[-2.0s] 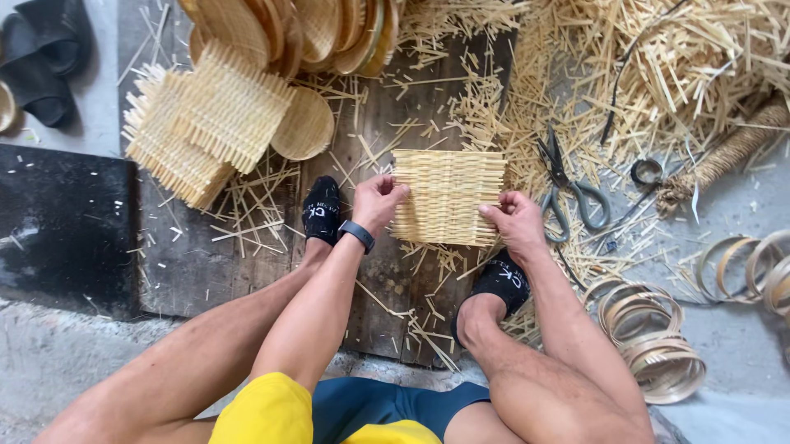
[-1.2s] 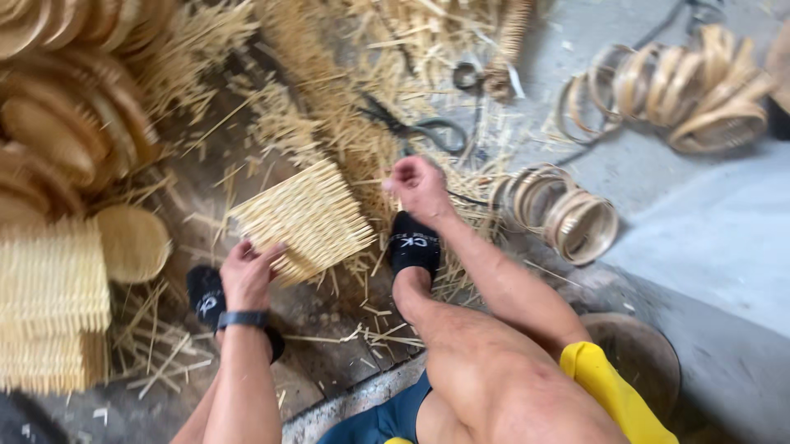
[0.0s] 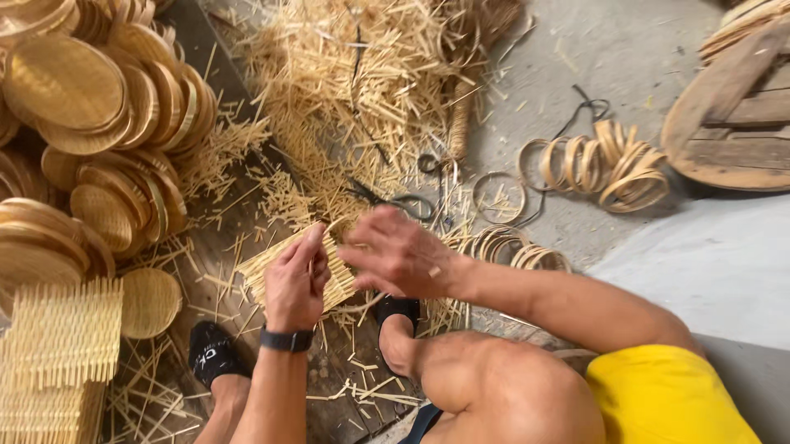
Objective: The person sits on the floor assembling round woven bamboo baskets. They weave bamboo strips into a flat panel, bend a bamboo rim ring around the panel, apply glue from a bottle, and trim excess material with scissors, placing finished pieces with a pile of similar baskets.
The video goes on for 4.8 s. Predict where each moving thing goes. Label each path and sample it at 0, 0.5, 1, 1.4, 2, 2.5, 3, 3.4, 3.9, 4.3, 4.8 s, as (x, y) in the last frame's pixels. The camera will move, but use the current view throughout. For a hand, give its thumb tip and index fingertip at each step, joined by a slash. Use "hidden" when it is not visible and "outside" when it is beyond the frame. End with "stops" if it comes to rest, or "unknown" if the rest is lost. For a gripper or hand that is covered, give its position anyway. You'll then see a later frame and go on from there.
bamboo rim ring: (436, 237) (320, 325) (245, 279) (293, 261) (283, 243) (277, 237) (313, 255) (315, 255) (309, 255) (307, 268) (309, 267)
left hand: (314, 233)/(324, 226) (227, 253)/(266, 288) (145, 269)/(193, 271) (222, 236)/(234, 250) (209, 225)/(223, 243) (201, 237)/(215, 254) (261, 251)/(262, 255) (273, 264)/(266, 259) (276, 262)/(268, 261) (278, 273)/(269, 272) (279, 274)/(271, 272)
right hand: (361, 282)/(353, 252) (268, 318)/(275, 295) (246, 238)/(242, 232) (283, 205)/(289, 234) (295, 197)/(293, 226) (295, 204)/(303, 239) (326, 230)/(328, 224) (329, 234)/(326, 230) (322, 234)/(322, 232) (323, 244)/(325, 244) (325, 247)/(328, 241)

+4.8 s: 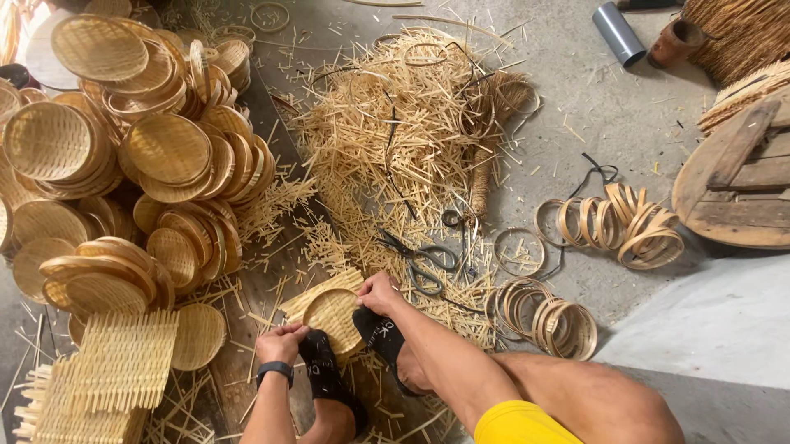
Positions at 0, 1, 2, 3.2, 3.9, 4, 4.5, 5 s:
woven bamboo panel: (331, 317) (346, 312) (346, 315) (332, 285) (328, 266) stops
bamboo rim ring: (334, 321) (345, 318) (346, 319) (335, 304) (337, 288) stops
round wooden mold with block handle: hidden hidden hidden (334, 306) (341, 291) stops
large metal scissors: (412, 255) (412, 255) (412, 255) (412, 255) (411, 269) (400, 276) (385, 271) (389, 272)
left hand: (307, 325)/(299, 324) (333, 289)/(332, 284) (329, 284)/(327, 286) (339, 341)/(341, 333) (356, 309)/(330, 267) (359, 306)/(320, 276) (358, 309)/(329, 277) (354, 306)/(327, 282)
right hand: (352, 300)/(355, 295) (344, 343)/(355, 354) (340, 348)/(352, 346) (442, 263)/(443, 254) (416, 287)/(432, 274) (407, 290)/(419, 271) (401, 280)/(411, 262) (407, 275)/(410, 262)

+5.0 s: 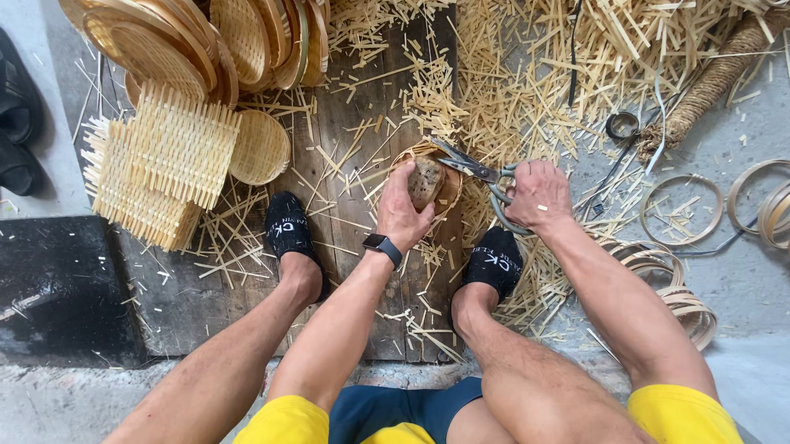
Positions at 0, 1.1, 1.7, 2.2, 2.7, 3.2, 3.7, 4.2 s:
woven bamboo panel: (422, 150) (419, 154) (421, 164) (430, 172) (438, 179) (441, 188) (422, 160) (424, 156)
bamboo rim ring: (426, 180) (417, 185) (426, 192) (427, 201) (429, 210) (430, 215) (417, 188) (418, 185)
round wooden mold with block handle: (426, 181) (418, 183) (426, 192) (417, 191) (410, 201) (412, 204) (413, 188) (413, 188)
large metal scissors: (490, 176) (506, 180) (480, 174) (469, 172) (471, 188) (477, 191) (482, 176) (527, 149)
left hand: (431, 203)/(412, 162) (410, 200)/(414, 160) (445, 210)/(439, 169) (434, 218)/(435, 183) (412, 230)/(427, 199) (404, 224)/(412, 178) (426, 216)/(432, 182) (417, 181)/(396, 148)
right hand: (510, 187)/(522, 172) (512, 203)/(539, 176) (494, 193)/(518, 172) (494, 199)/(502, 180) (499, 201)/(503, 187) (503, 207)/(508, 192) (495, 199)/(517, 175) (526, 182)/(554, 165)

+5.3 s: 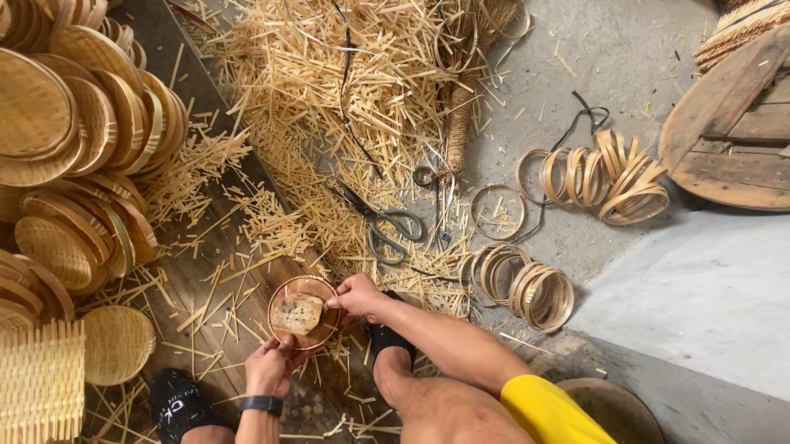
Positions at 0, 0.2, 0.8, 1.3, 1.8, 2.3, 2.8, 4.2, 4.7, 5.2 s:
woven bamboo panel: (304, 311) (305, 305) (287, 266) (27, 215) stops
bamboo rim ring: (304, 312) (305, 305) (287, 266) (27, 215) stops
round wooden mold with block handle: (301, 313) (303, 305) (326, 276) (335, 271) (296, 276) (283, 278) hidden hidden hidden hidden
woven bamboo panel: (39, 382) (39, 382) (39, 382) (39, 382) (39, 382) outside (273, 285) (282, 295) stops
bamboo rim ring: (497, 211) (497, 211) (497, 211) (497, 211) (497, 211) (497, 211) (497, 211) (339, 265) (356, 384) (327, 409)
left hand: (288, 336)/(291, 333) (290, 324)/(294, 322) (266, 261)/(277, 260) (77, 277)/(143, 255) (268, 278)/(250, 269) outside (301, 334)/(289, 300) (272, 266)/(283, 250) (254, 316)/(280, 336) (190, 320)/(237, 377)
right hand: (320, 300)/(327, 300) (322, 295)/(335, 299) (322, 276)/(321, 269) (342, 259)/(332, 270) (311, 269)/(309, 264) (303, 274)/(299, 271) (306, 270)/(307, 261) (377, 272)/(366, 280) (290, 340)/(292, 329) (234, 380)/(246, 366)

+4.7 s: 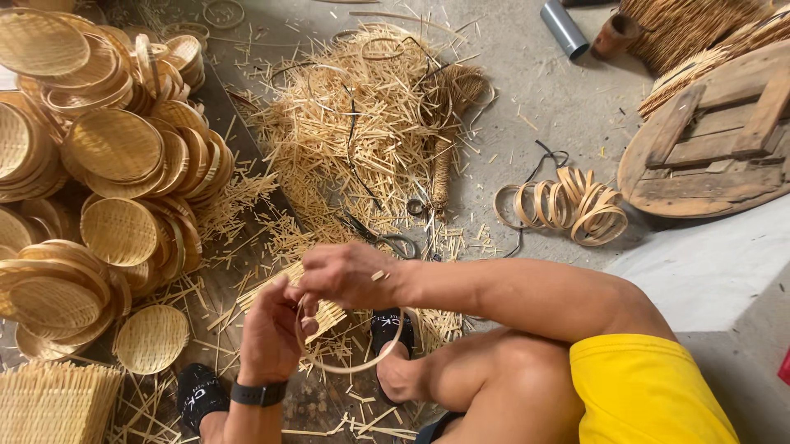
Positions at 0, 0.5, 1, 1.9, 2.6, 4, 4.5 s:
bamboo rim ring: (349, 323) (327, 338) (292, 310) (292, 292) stops
left hand: (277, 278)/(295, 296) (232, 277)/(261, 322) (236, 283)/(238, 299) (266, 297)/(256, 284) (266, 309)/(261, 306) (280, 263)/(279, 260) (285, 265)/(285, 272)
right hand: (302, 292)/(303, 286) (260, 317)/(269, 309) (303, 245)/(299, 272) (316, 272)/(318, 267) (313, 279)/(313, 275) (304, 321)/(314, 334) (291, 267)/(299, 270)

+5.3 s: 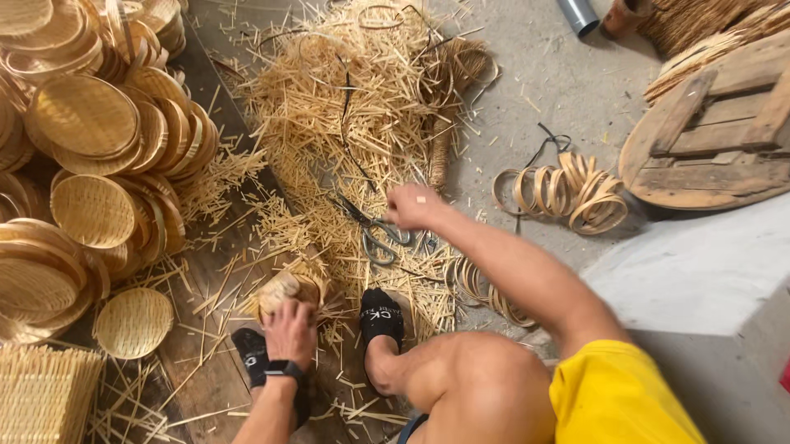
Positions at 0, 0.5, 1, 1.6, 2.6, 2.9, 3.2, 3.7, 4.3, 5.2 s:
round wooden mold with block handle: (286, 294) (292, 288) (291, 277) (301, 284) (367, 266) (358, 261) (353, 261) (337, 261) (313, 261) (303, 278)
large metal scissors: (369, 223) (367, 221) (371, 222) (395, 245) (391, 249) (384, 238) (371, 230) (365, 215) (341, 234) (367, 258)
woven bamboo panel: (281, 281) (286, 271) (275, 266) (289, 265) (352, 272) (344, 270) (336, 264) (338, 251) (299, 246) (288, 259)
bamboo rim ring: (288, 296) (288, 290) (289, 278) (301, 282) (354, 271) (344, 268) (337, 264) (336, 254) (310, 261) (300, 275)
left hand: (316, 316)/(310, 301) (309, 295)/(292, 264) (307, 284)/(270, 265) (285, 263)/(253, 267) (308, 262)/(288, 266) (311, 265)/(322, 271) (329, 265)/(329, 264) (329, 244)/(336, 239) (280, 272)/(283, 273) (322, 283)/(294, 272)
right hand: (389, 215)/(400, 212) (374, 248)/(383, 221) (388, 244)/(389, 221) (386, 263)/(411, 260) (379, 262)/(400, 264) (373, 250)/(384, 255) (356, 242)/(365, 246) (364, 237)/(345, 250) (324, 273)/(336, 252) (381, 259)/(389, 251)

